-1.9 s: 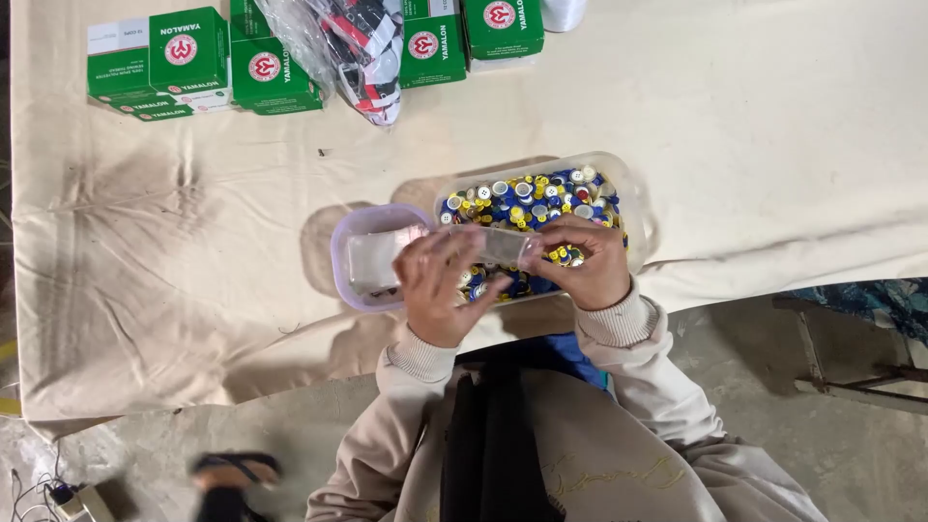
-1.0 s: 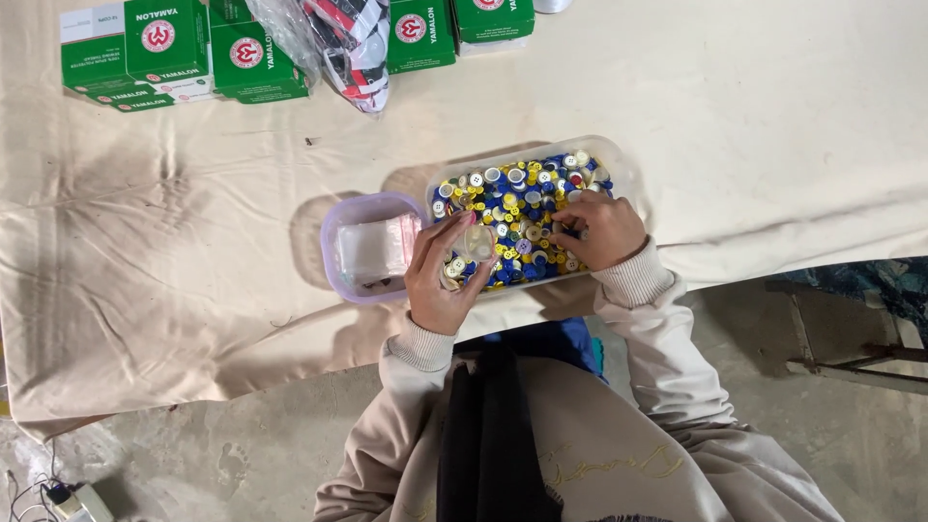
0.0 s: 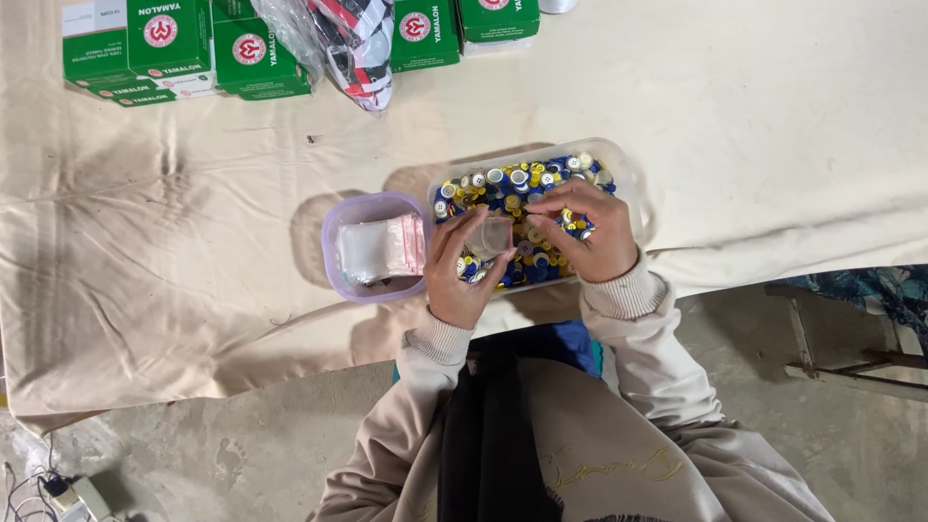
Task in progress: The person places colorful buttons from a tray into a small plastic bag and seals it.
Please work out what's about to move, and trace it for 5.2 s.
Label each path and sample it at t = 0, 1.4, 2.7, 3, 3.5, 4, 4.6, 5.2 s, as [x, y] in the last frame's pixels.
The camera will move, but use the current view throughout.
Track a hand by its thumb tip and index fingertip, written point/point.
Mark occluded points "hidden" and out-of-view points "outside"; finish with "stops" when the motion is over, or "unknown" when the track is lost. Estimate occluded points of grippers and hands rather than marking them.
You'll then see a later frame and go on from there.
white button: [532, 219] [502, 226] hidden hidden hidden hidden hidden hidden
small pale button: hidden hidden [524, 221] [510, 221] [496, 228] hidden hidden hidden
cream button: hidden hidden hidden hidden hidden [522, 232] [512, 220] [501, 222]
right hand: [530, 217]/[529, 207] [507, 231]/[510, 210] [523, 220]/[524, 216] [511, 225]/[518, 217] [498, 235]/[503, 213] [528, 237]/[530, 227] [523, 229]/[518, 222] [514, 228]/[505, 219]

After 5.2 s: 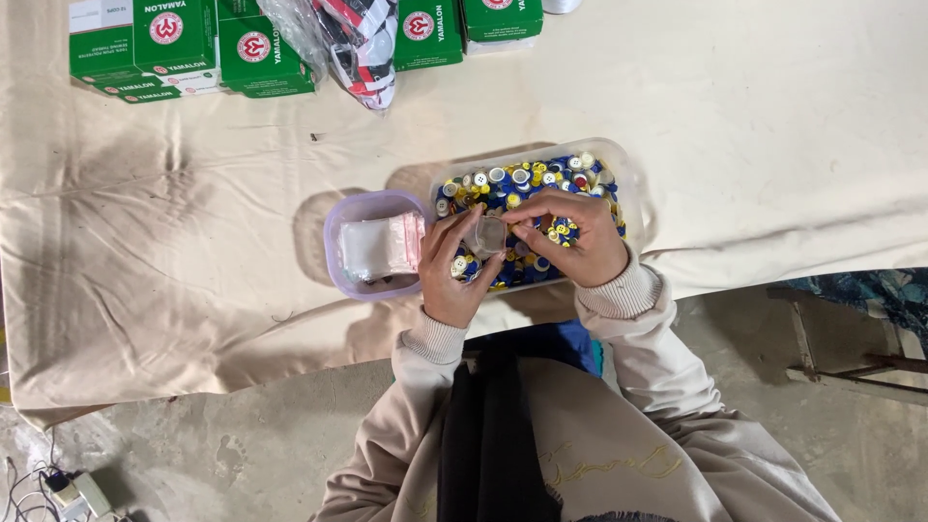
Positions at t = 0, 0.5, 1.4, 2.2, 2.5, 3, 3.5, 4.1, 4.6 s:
small pale button: hidden hidden [516, 220] [508, 223] [498, 232] hidden hidden hidden hidden
right hand: [515, 226]/[506, 217] [517, 249]/[523, 237] [524, 221]/[523, 213] [510, 230]/[514, 217] [502, 233]/[502, 225] [503, 223]/[501, 206] [492, 237]/[493, 218] [509, 222]/[508, 213] [495, 220]/[499, 211]

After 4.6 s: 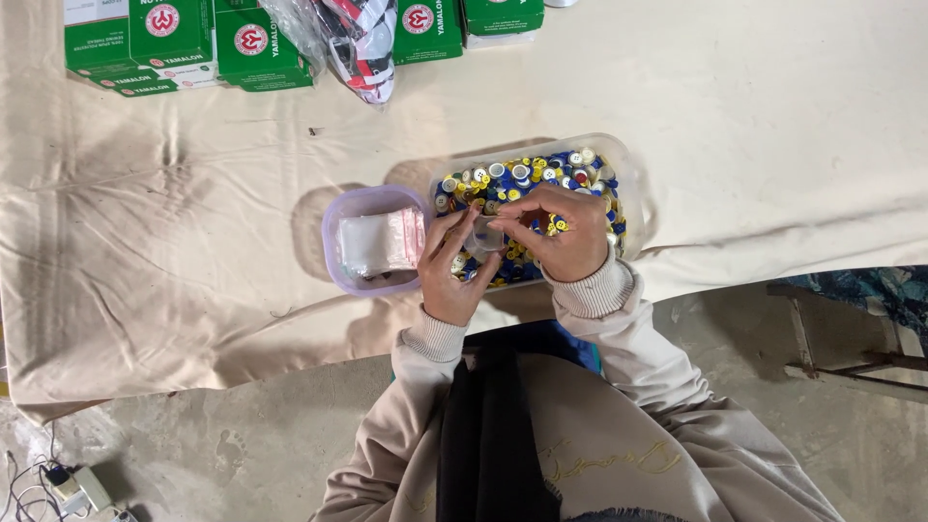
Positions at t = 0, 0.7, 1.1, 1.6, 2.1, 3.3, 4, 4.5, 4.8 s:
right hand: [494, 216]/[498, 207] [491, 251]/[496, 231] [508, 223]/[502, 216] [499, 227]/[500, 213] [506, 207]/[506, 183] [502, 227]/[501, 215] [498, 228]/[497, 216] [497, 216]/[497, 194] [528, 238]/[525, 220]

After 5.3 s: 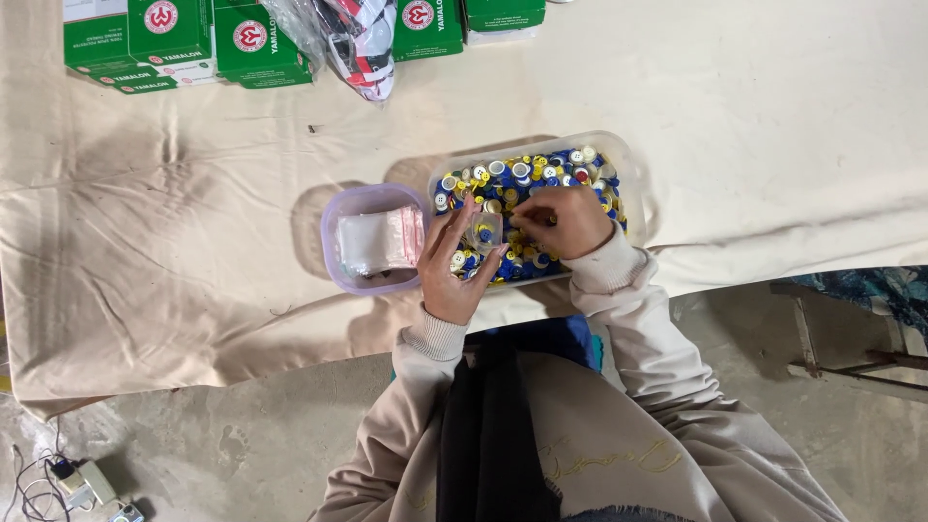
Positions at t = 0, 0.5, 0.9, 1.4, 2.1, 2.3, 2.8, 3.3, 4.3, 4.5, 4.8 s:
small clear zip bag: [484, 231] [487, 231] [484, 230] [482, 229] [486, 232] [488, 231] [485, 232] [484, 230] [507, 226] [502, 212] [529, 171]
left hand: [499, 242]/[468, 198] [499, 242]/[468, 196] [500, 242]/[467, 197] [499, 240]/[462, 196] [501, 241]/[468, 195] [501, 242]/[473, 200] [494, 241]/[465, 196] [500, 240]/[463, 195] [508, 221]/[515, 212] [494, 199]/[501, 189] [480, 186]/[480, 152]
right hand: [515, 216]/[515, 211] [501, 221]/[503, 206] [505, 205]/[501, 183] [506, 202]/[505, 197] [496, 220]/[497, 203] [493, 222]/[494, 203] [496, 217]/[487, 210] [512, 197]/[507, 190] [512, 208]/[515, 192] [514, 196]/[518, 168] [556, 144]/[549, 142]

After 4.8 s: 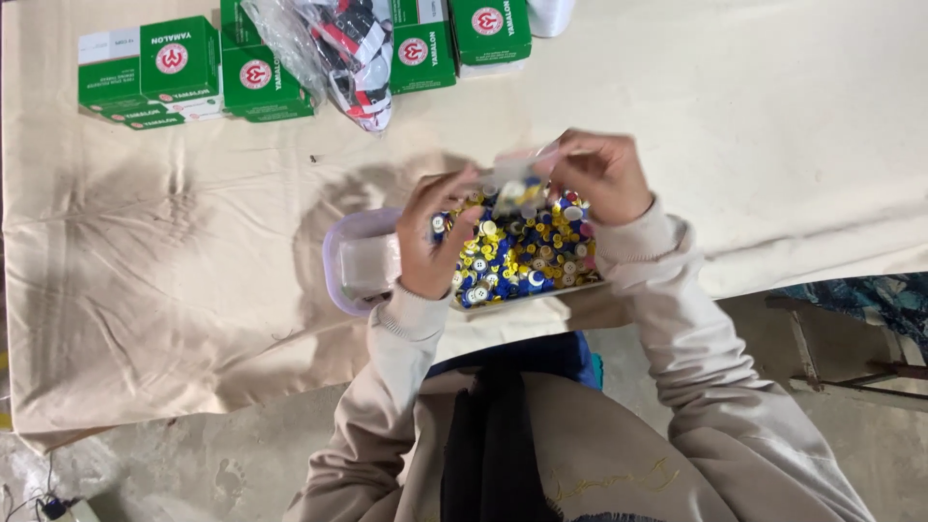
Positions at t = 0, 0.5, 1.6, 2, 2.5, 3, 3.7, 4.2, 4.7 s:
small clear zip bag: [518, 184] [578, 9] outside [577, 17] stops
small clear zip bag: hidden [392, 246] [392, 246] [392, 246] [393, 241] [467, 232] [461, 227] [462, 225] [477, 220]
left hand: [478, 203]/[477, 173] [349, 219]/[349, 200] [366, 217]/[349, 213] [387, 240]/[379, 232] [396, 212]/[388, 221] [459, 215]/[445, 214] [486, 228]/[479, 244] [488, 233]/[484, 243] [437, 235]/[424, 215]
right hand: [547, 166]/[540, 164] outside/[597, 8] outside [616, 4]/outside [623, 36]/[610, 19] [500, 221]/[495, 221] [501, 215]/[504, 214] [496, 218]/[489, 222] [520, 215]/[521, 204]

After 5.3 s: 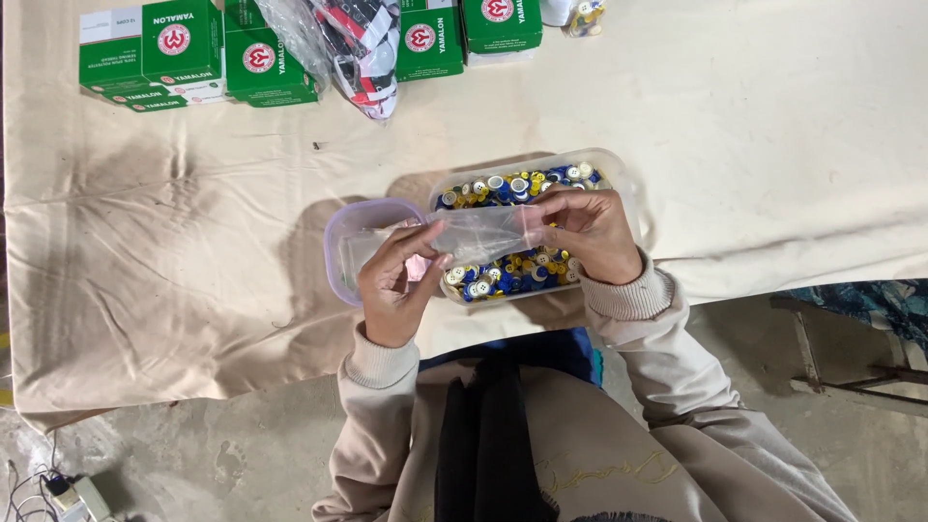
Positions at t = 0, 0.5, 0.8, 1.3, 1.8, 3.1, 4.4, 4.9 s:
small clear zip bag: [486, 232] [477, 237] [454, 236] [450, 246] [482, 253] [484, 247] stops
white button: hidden hidden hidden hidden [529, 214] [499, 238] hidden hidden
left hand: [450, 256]/[442, 224] [496, 245]/[484, 214] [479, 241]/[451, 212] [479, 260]/[440, 223] [505, 265]/[474, 229] [507, 252]/[476, 230] [506, 253]/[475, 226] [512, 255]/[483, 224]
right hand: [518, 237]/[520, 213] [493, 237]/[497, 220] [499, 217]/[500, 196] [479, 249]/[479, 240] [526, 224]/[524, 205] [498, 242]/[495, 229] [563, 251]/[554, 235] [543, 232]/[540, 226]

